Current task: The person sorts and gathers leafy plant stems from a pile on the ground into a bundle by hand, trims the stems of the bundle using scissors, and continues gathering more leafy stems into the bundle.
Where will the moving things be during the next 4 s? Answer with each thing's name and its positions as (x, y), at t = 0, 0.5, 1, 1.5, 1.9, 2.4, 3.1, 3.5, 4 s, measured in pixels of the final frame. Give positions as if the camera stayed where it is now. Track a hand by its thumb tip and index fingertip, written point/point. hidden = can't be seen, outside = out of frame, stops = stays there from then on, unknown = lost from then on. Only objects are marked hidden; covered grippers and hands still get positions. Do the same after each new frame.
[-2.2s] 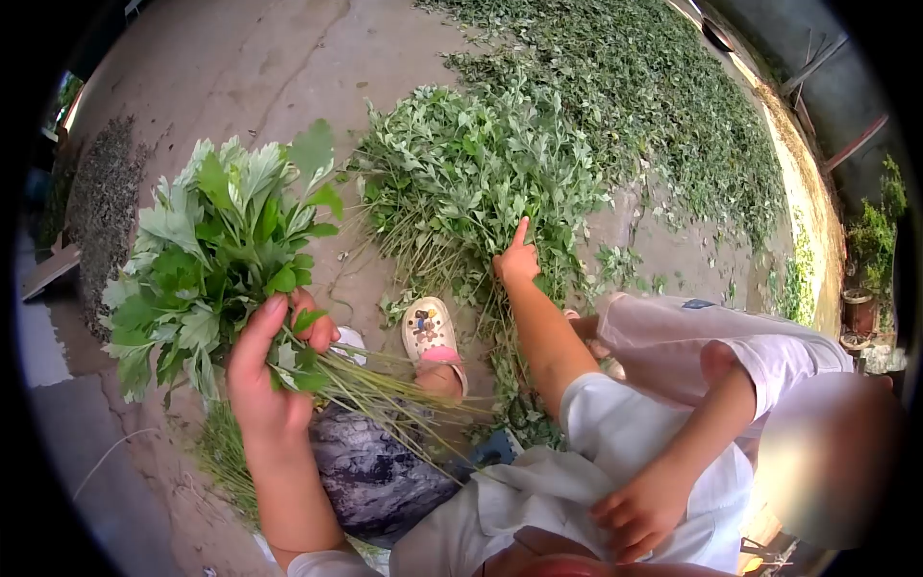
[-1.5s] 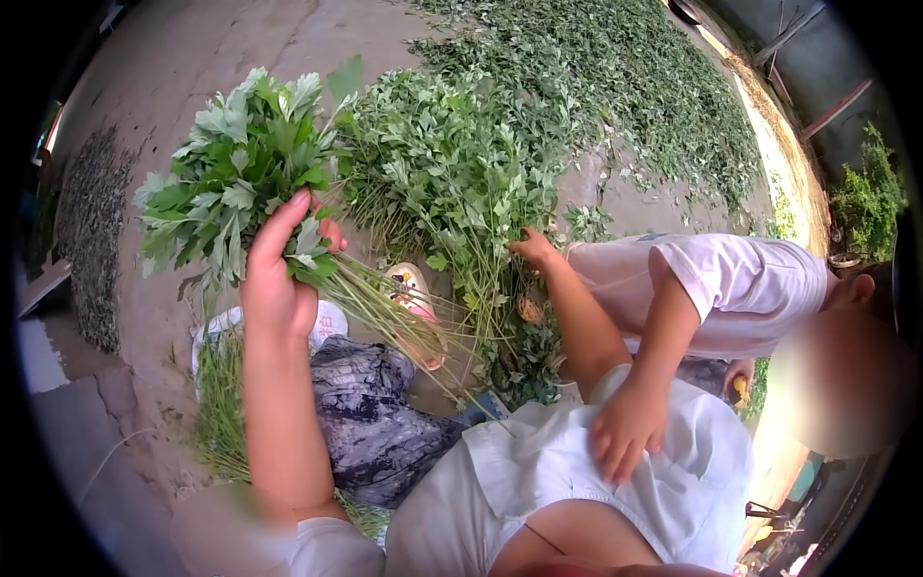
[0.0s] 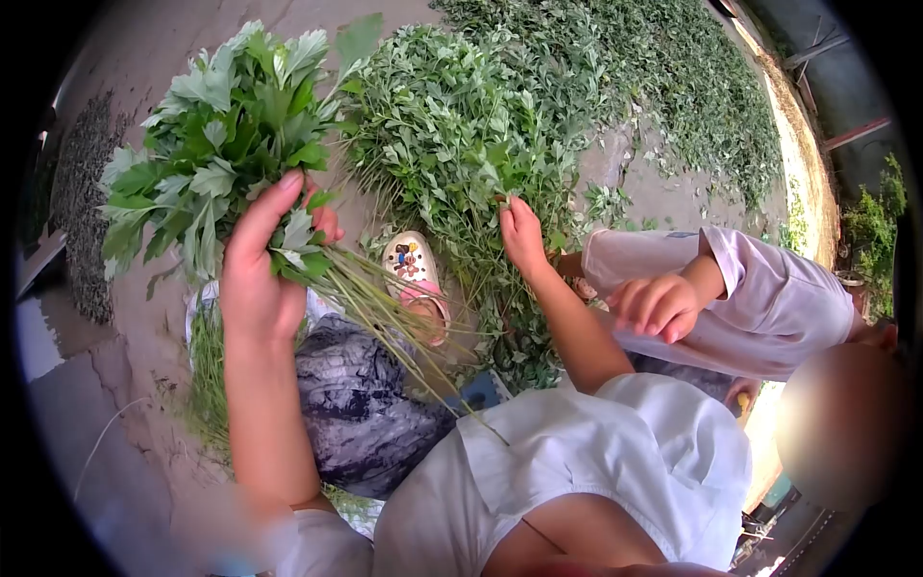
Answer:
bundle of leafy stems: (274, 209) (288, 197) (436, 202) (457, 239) (403, 240) (330, 213) (352, 205) (377, 213) (465, 196)
left hand: (285, 179)/(305, 183) (307, 173)/(322, 176) (481, 258)/(481, 206) (479, 237)/(475, 212) (399, 189)/(418, 210) (338, 168)/(362, 181) (288, 188)/(323, 171) (381, 182)/(427, 179) (476, 252)/(481, 186)
right hand: (504, 211)/(503, 204) (480, 221)/(475, 209) (481, 253)/(469, 238) (514, 276)/(515, 257) (573, 315)/(577, 307) (647, 329)/(660, 315) unknown

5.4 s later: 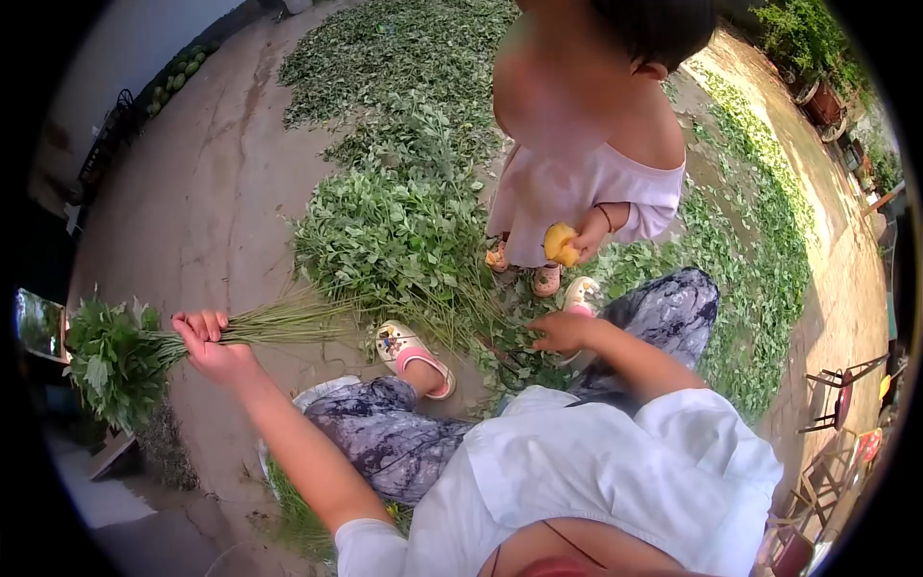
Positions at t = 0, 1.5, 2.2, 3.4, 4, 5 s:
bundle of leafy stems: (166, 346) (288, 352) (342, 372) (722, 279) (730, 290) (643, 252)
dark metal scissors: (516, 346) (502, 352) (570, 392) (749, 336) (768, 336) (789, 340)
left hand: (174, 321)/(185, 315) (288, 355)/(288, 357) (331, 431)/(330, 413) (741, 311)/(734, 304) (744, 331)/(738, 328) (735, 327)/(730, 313)
right hand: (537, 347)/(531, 328) (515, 370)/(510, 350) (570, 406)/(561, 383) (738, 343)/(728, 315) (764, 345)/(739, 325) (764, 350)/(765, 328)

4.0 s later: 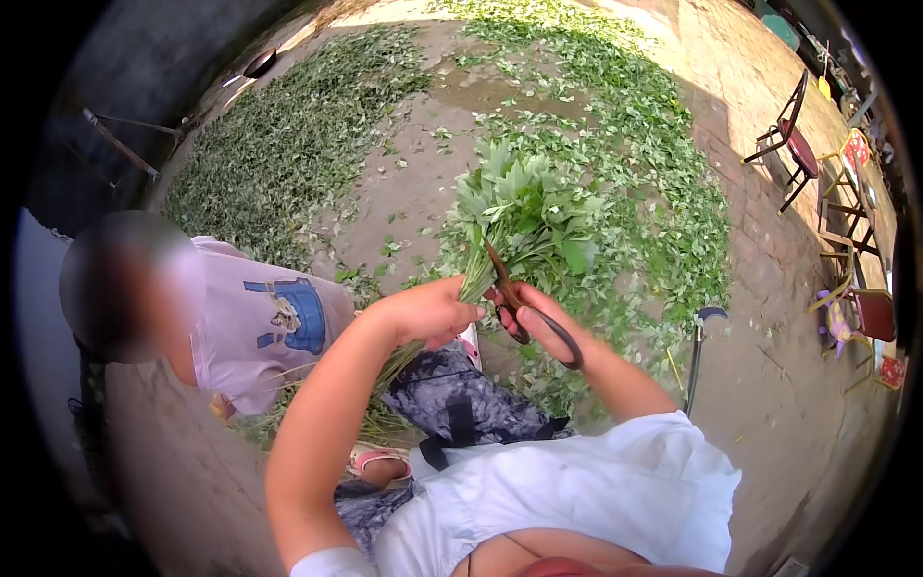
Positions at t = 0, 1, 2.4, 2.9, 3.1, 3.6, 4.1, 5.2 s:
bundle of leafy stems: (493, 245) (368, 310) outside outside outside hidden hidden hidden
dark metal scissors: (516, 299) (566, 267) (289, 352) (387, 391) (407, 399) (427, 413) stops
bundle of leafy stems: hidden hidden hidden hidden hidden hidden (279, 385) (224, 498)
left hand: (485, 314)/(492, 304) (485, 309)/(482, 290) outside outside outside outside (243, 457)/(245, 451) (216, 485)/(224, 483)
right hand: (518, 312)/(497, 296) (545, 299)/(547, 259) (289, 370)/(285, 350) (384, 407)/(379, 392) (409, 415)/(406, 395) (376, 389)/(386, 386) (295, 402)/(297, 407) (377, 379)/(376, 372)

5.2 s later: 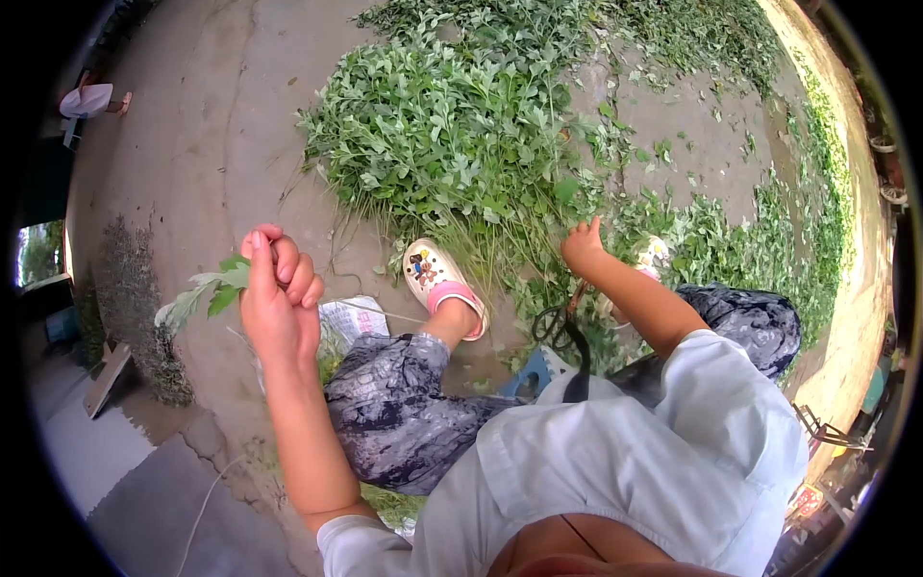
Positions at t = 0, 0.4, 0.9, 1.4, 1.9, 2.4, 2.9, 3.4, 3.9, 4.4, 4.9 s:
bundle of leafy stems: (248, 281) (276, 247) (301, 231) (351, 241) (247, 263) (353, 223) (379, 231) (289, 235) (308, 205) (269, 223) (242, 203)
left hand: (249, 235)/(274, 243) (287, 218)/(317, 213) (317, 213)/(335, 196) (359, 221)/(399, 219) (242, 223)/(279, 239) (382, 209)/(394, 212) (391, 217)/(424, 254) (295, 210)/(327, 247) (328, 188)/(344, 205) (283, 192)/(300, 186) (320, 183)/(326, 170)
right hand: (573, 255)/(574, 244) (450, 214)/(451, 200) (468, 272)/(449, 252) (411, 256)/(414, 246) (538, 258)/(549, 225) (480, 215)/(479, 220) (451, 262)/(456, 250) (609, 219)/(613, 206) (552, 167)/(559, 164) (556, 219)/(546, 205) (538, 317)/(548, 255)

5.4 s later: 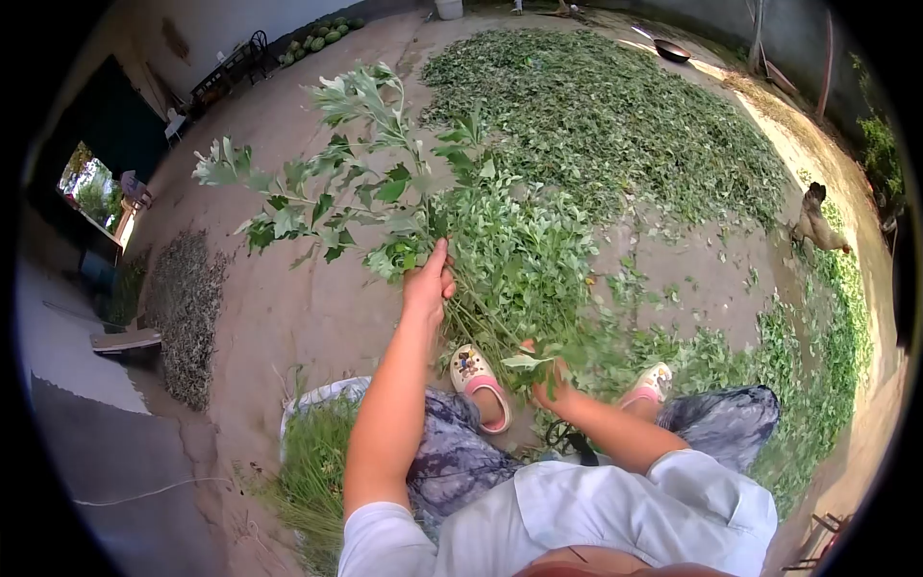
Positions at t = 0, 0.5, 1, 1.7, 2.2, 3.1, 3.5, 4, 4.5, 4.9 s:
bundle of leafy stems: (411, 224) (440, 219) (452, 226) (496, 262) (484, 286) (401, 284) (437, 268) (467, 259) (437, 251) (468, 254)
left hand: (438, 238)/(445, 258) (458, 244)/(471, 252) (466, 244)/(478, 254) (521, 269)/(521, 273) (480, 278)/(494, 286) (402, 265)/(412, 274) (452, 264)/(459, 272) (482, 295)/(479, 299) (446, 264)/(448, 268) (466, 270)/(467, 269)
right hand: (523, 349)/(516, 348) (539, 322)/(529, 316) (531, 274)/(519, 273) (516, 301)/(515, 300) (592, 305)/(593, 304) (662, 325)/(664, 319) (504, 317)/(511, 294) (489, 299)/(483, 307) (535, 381)/(521, 377) (518, 309)/(504, 305)

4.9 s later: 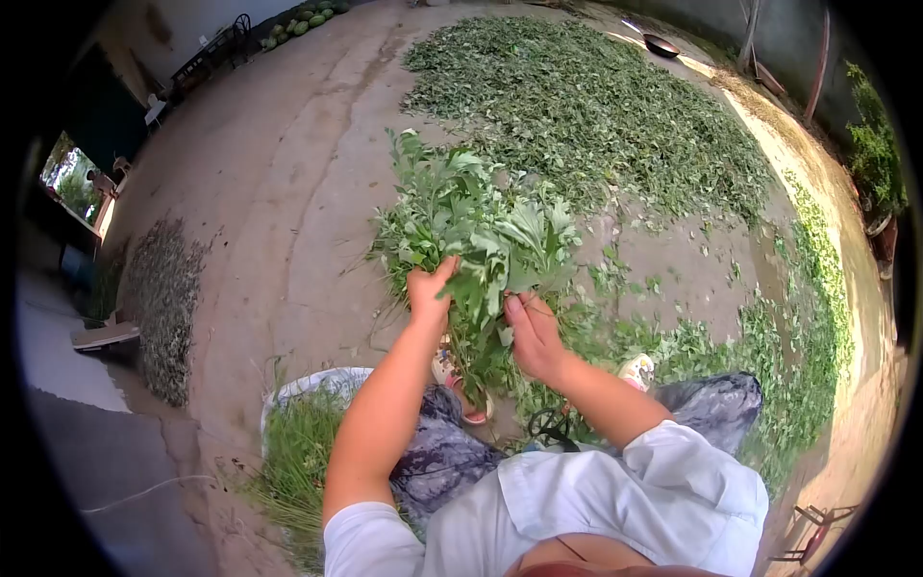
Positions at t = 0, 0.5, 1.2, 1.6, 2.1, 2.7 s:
bundle of leafy stems: (454, 242) (485, 242) (418, 247) (491, 233) (522, 223) (468, 261)
left hand: (450, 259)/(451, 258) (490, 271)/(504, 281) (421, 236)/(437, 244) (498, 268)/(502, 268) (515, 280)/(508, 263) (494, 267)/(493, 234)
right hand: (508, 301)/(493, 296) (573, 214)/(555, 198) (633, 224)/(619, 217) (535, 225)/(520, 224) (561, 207)/(546, 204) (514, 298)/(506, 281)

